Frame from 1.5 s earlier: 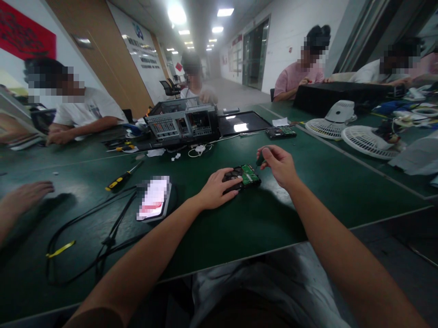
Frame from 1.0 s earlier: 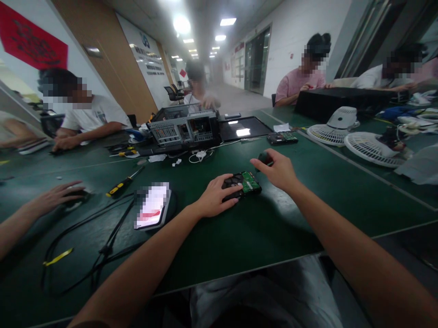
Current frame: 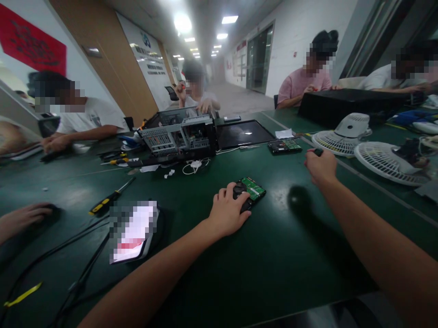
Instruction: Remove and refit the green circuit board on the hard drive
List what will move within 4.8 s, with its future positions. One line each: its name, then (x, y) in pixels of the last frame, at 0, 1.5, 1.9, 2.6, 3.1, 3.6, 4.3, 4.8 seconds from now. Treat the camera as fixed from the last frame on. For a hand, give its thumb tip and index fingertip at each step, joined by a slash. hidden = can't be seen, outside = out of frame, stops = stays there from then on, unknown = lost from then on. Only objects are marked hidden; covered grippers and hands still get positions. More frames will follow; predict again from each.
black hard drive with green circuit board: (248, 194) (245, 195) (243, 199) (239, 204) stops
green-handled screwdriver: hidden (304, 167) (302, 170) (257, 180) (256, 184) (257, 185) (270, 169) (263, 173)
left hand: (251, 212)/(249, 194) (253, 177)/(249, 175) (250, 182)/(243, 178) (244, 185)/(233, 187) (243, 186)/(230, 189) stops

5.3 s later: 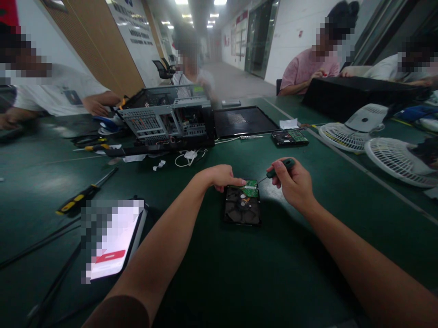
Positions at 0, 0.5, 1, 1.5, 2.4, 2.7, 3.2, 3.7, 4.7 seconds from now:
green-handled screwdriver: (274, 172) (273, 172) (272, 170) (269, 169) (269, 167) (267, 168) (265, 165) (268, 163) (270, 165)
left hand: (248, 184)/(231, 188) (247, 184)/(232, 187) (242, 184)/(233, 183) (241, 181)/(237, 176) (240, 184)/(239, 179) (243, 184)/(238, 180) (244, 181)/(239, 179) stops
right hand: (276, 162)/(273, 167) (275, 162)/(272, 167) (267, 173)/(270, 156) (267, 174)/(274, 149) (270, 172)/(279, 153) (268, 175)/(277, 154) (266, 170)/(273, 152) (269, 168)/(278, 148) (270, 170)/(281, 152)

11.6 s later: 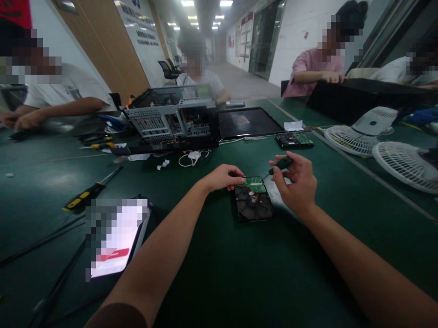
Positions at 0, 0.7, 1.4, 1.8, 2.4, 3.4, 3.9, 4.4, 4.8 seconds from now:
right hand: (275, 171)/(287, 151) (276, 172)/(284, 150) (275, 171)/(284, 152) (275, 170)/(286, 153) (274, 170)/(285, 153) (271, 172)/(276, 152) (278, 164)/(284, 153) (268, 162)/(274, 158) (266, 165)/(272, 161)

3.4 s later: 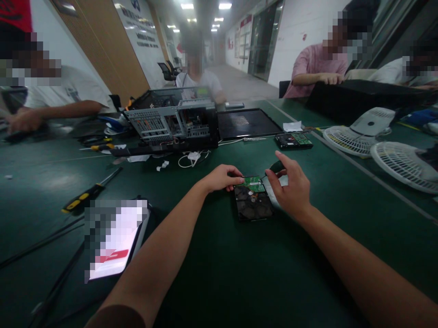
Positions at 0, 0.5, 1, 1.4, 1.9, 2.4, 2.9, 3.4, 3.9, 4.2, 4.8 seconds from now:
right hand: (269, 173)/(275, 153) (276, 165)/(282, 154) (266, 163)/(273, 159) (264, 166)/(270, 162) (270, 167)/(269, 161) (272, 167)/(271, 163) (279, 160)/(272, 157) (287, 153)/(276, 149) (277, 150)/(280, 154) (272, 152)/(276, 153) (281, 152)/(277, 153)

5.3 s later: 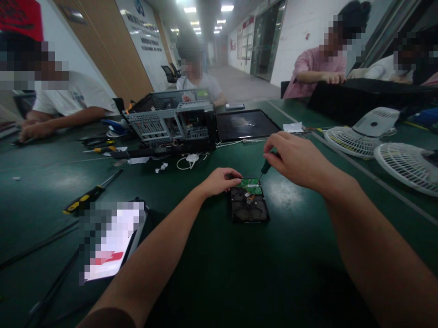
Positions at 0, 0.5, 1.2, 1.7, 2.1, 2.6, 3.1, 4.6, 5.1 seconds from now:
right hand: (267, 154)/(265, 153) (268, 156)/(257, 155) (260, 156)/(260, 157) (260, 164)/(260, 163) (263, 169)/(262, 166) (264, 167)/(265, 163) (264, 167)/(261, 162) (267, 168)/(267, 167) (270, 170)/(266, 169)

